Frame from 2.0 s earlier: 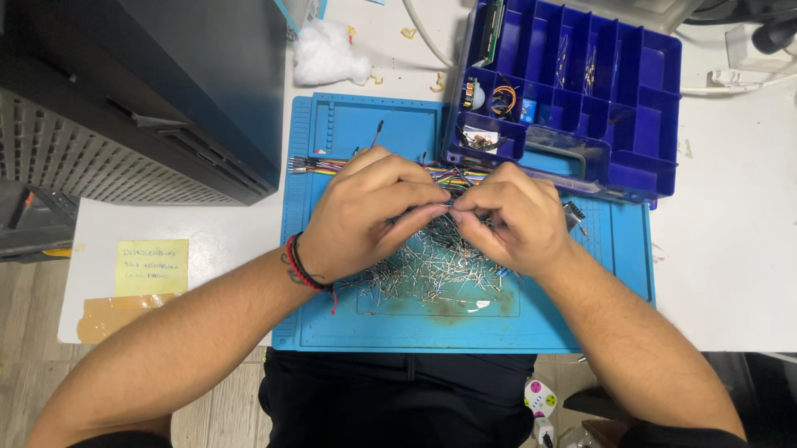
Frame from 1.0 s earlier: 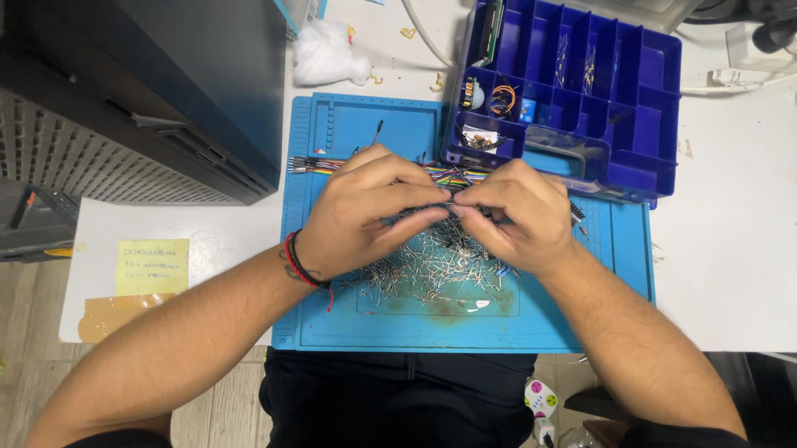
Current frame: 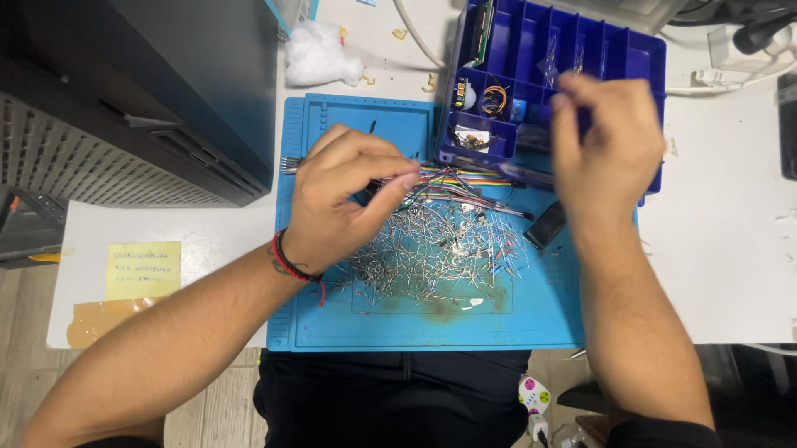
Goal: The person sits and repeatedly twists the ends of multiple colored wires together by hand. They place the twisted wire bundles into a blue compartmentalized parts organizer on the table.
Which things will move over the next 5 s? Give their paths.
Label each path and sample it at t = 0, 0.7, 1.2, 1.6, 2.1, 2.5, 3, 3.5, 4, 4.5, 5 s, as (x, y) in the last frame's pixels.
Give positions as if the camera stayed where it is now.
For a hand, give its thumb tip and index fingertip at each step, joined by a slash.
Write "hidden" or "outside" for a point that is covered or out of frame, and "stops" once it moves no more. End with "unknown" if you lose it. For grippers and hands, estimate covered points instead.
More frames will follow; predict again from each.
small resistor with thin wire leads: hidden hidden hidden hidden hidden (434, 212) (445, 202) (445, 209) (445, 206) stops
left hand: (415, 173)/(414, 174) (417, 236)/(423, 211) (415, 218)/(404, 210) (412, 213)/(400, 219) (414, 222)/(408, 221) (426, 212)/(413, 211) (440, 208)/(438, 198) (437, 211)/(436, 205) (441, 215)/(434, 200) (440, 211)/(444, 203) (433, 203)/(434, 197)
right hand: (569, 96)/(566, 81) (591, 79)/(597, 63) (495, 149)/(490, 145) (471, 176)/(466, 175) (454, 202)/(447, 197) (444, 212)/(444, 206) (452, 199)/(456, 203) (450, 205)/(455, 205) (449, 203)/(456, 201) (450, 205)/(454, 203) (455, 201)/(464, 199)

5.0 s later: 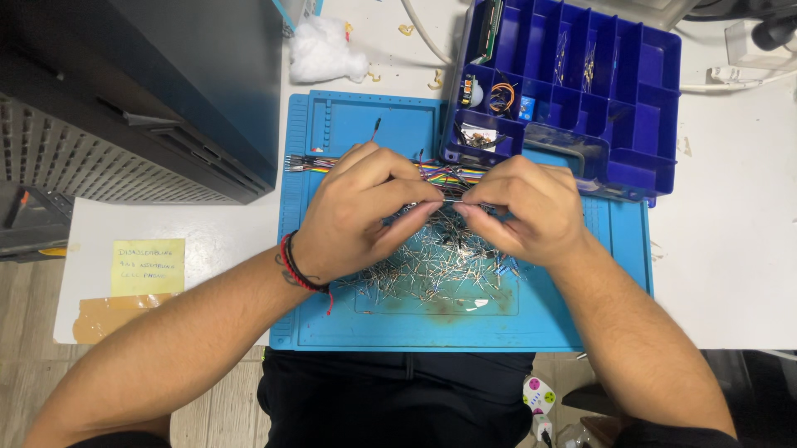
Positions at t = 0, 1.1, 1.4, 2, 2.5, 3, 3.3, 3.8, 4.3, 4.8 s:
right hand: (459, 202)/(469, 199) (454, 204)/(465, 203) (455, 202)/(463, 203) (453, 208)/(463, 205) (453, 207)/(466, 205) (449, 206)/(458, 204) (450, 204)/(460, 201) (454, 206)/(456, 202) (454, 201)/(459, 195) (448, 204)/(453, 202)

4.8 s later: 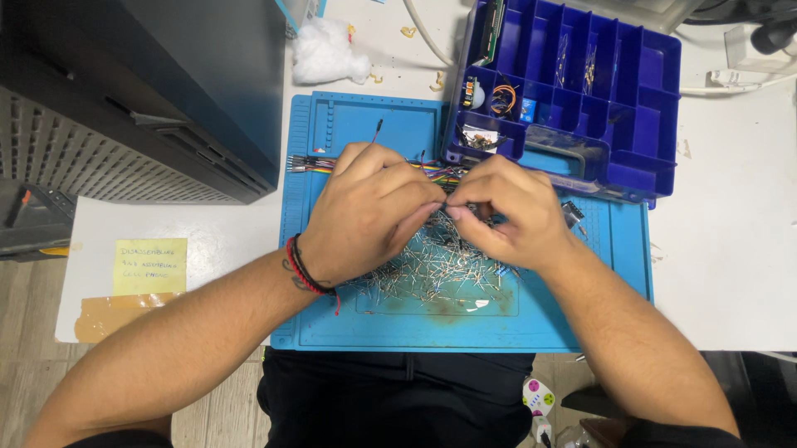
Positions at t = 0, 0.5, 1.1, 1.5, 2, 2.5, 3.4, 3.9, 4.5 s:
small resistor with thin wire leads: (445, 205) (618, 60) hidden hidden hidden hidden hidden hidden hidden
small resistor with thin wire leads: hidden hidden hidden hidden (444, 209) (452, 202) (453, 204) (453, 193) (585, 92)
left hand: (438, 202)/(440, 201) (438, 200)/(441, 186) (412, 235)/(421, 212) (424, 219)/(408, 237) (438, 213)/(432, 208) (453, 220)/(443, 193) (444, 205)/(438, 202) (438, 199)/(431, 198) (438, 195)/(440, 179)
right hand: (449, 205)/(455, 202) (630, 69)/(627, 57) (581, 113)/(608, 115) (483, 163)/(487, 152) (449, 212)/(452, 202) (459, 202)/(460, 196) (469, 192)/(464, 200) (467, 190)/(469, 181) (595, 94)/(594, 102)

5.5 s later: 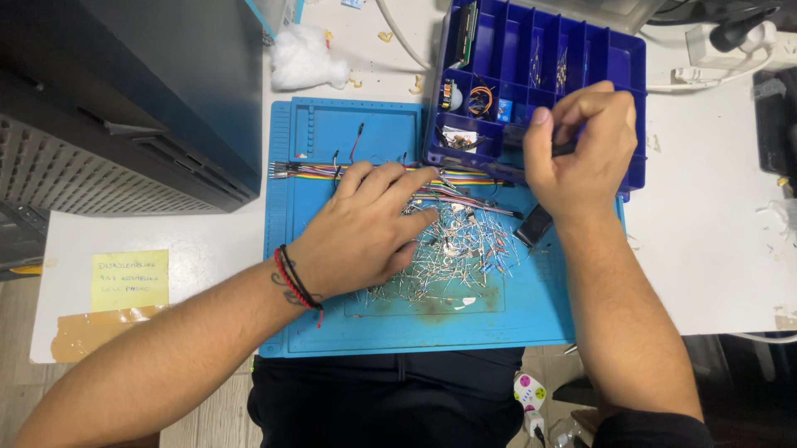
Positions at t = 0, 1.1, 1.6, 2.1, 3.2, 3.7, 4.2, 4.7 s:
left hand: (407, 242)/(429, 218) (425, 205)/(421, 205) (426, 208)/(433, 191) (431, 215)/(427, 209) (428, 214)/(426, 198) (433, 216)/(426, 195) (418, 204)/(424, 198) (419, 205)/(425, 201)
right hand: (545, 109)/(572, 124) (439, 206)/(441, 202) (439, 205)/(449, 204) (440, 206)/(448, 207) (436, 198)/(446, 197) (439, 193)/(449, 192) (438, 203)/(439, 200) (440, 203)/(439, 197)

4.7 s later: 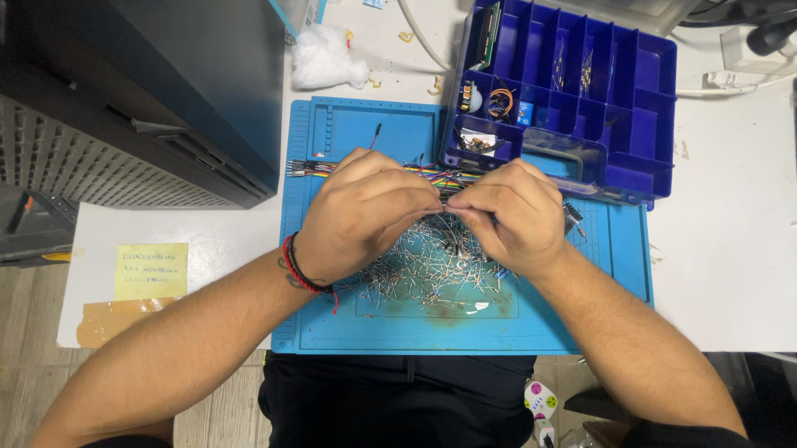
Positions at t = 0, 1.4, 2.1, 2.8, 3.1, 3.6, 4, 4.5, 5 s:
left hand: (433, 208)/(440, 205) (432, 249)/(438, 220) (438, 218)/(427, 214) (437, 211)/(439, 197) (436, 209)/(444, 192) (439, 211)/(444, 202) (442, 213)/(445, 204) (439, 210)/(442, 206) (433, 202)/(445, 198)
right hand: (455, 207)/(454, 201) (577, 113)/(585, 103) (470, 207)/(472, 185) (445, 206)/(440, 183) (458, 196)/(456, 189) (451, 204)/(452, 202) (451, 208)/(456, 207) stops

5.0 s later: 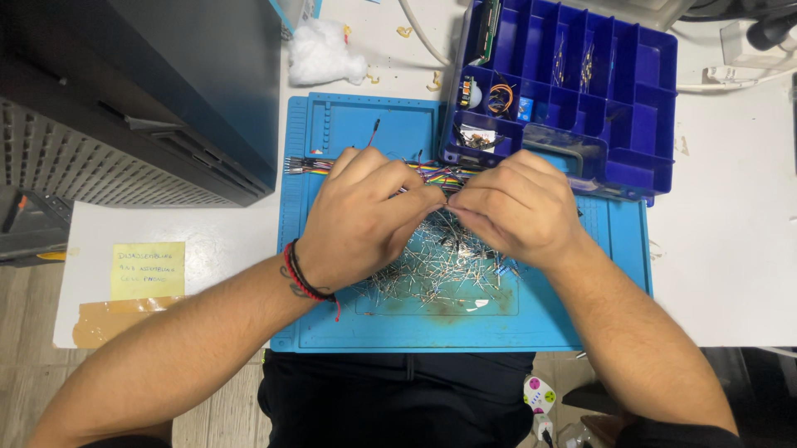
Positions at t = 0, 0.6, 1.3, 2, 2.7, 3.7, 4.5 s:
small resistor with thin wire leads: (446, 204) (459, 187) (446, 203) (544, 105) hidden hidden hidden
left hand: (433, 200)/(445, 196) (424, 186)/(433, 181) (431, 199)/(441, 199) (434, 196)/(437, 169) (414, 226)/(419, 213) (416, 200)/(403, 220) (432, 209)/(428, 204)
right hand: (450, 208)/(454, 204) (472, 185)/(476, 180) (451, 201)/(451, 199) (547, 111)/(543, 116) (587, 88)/(669, 23) (479, 165)/(470, 150) (470, 176)/(458, 160)

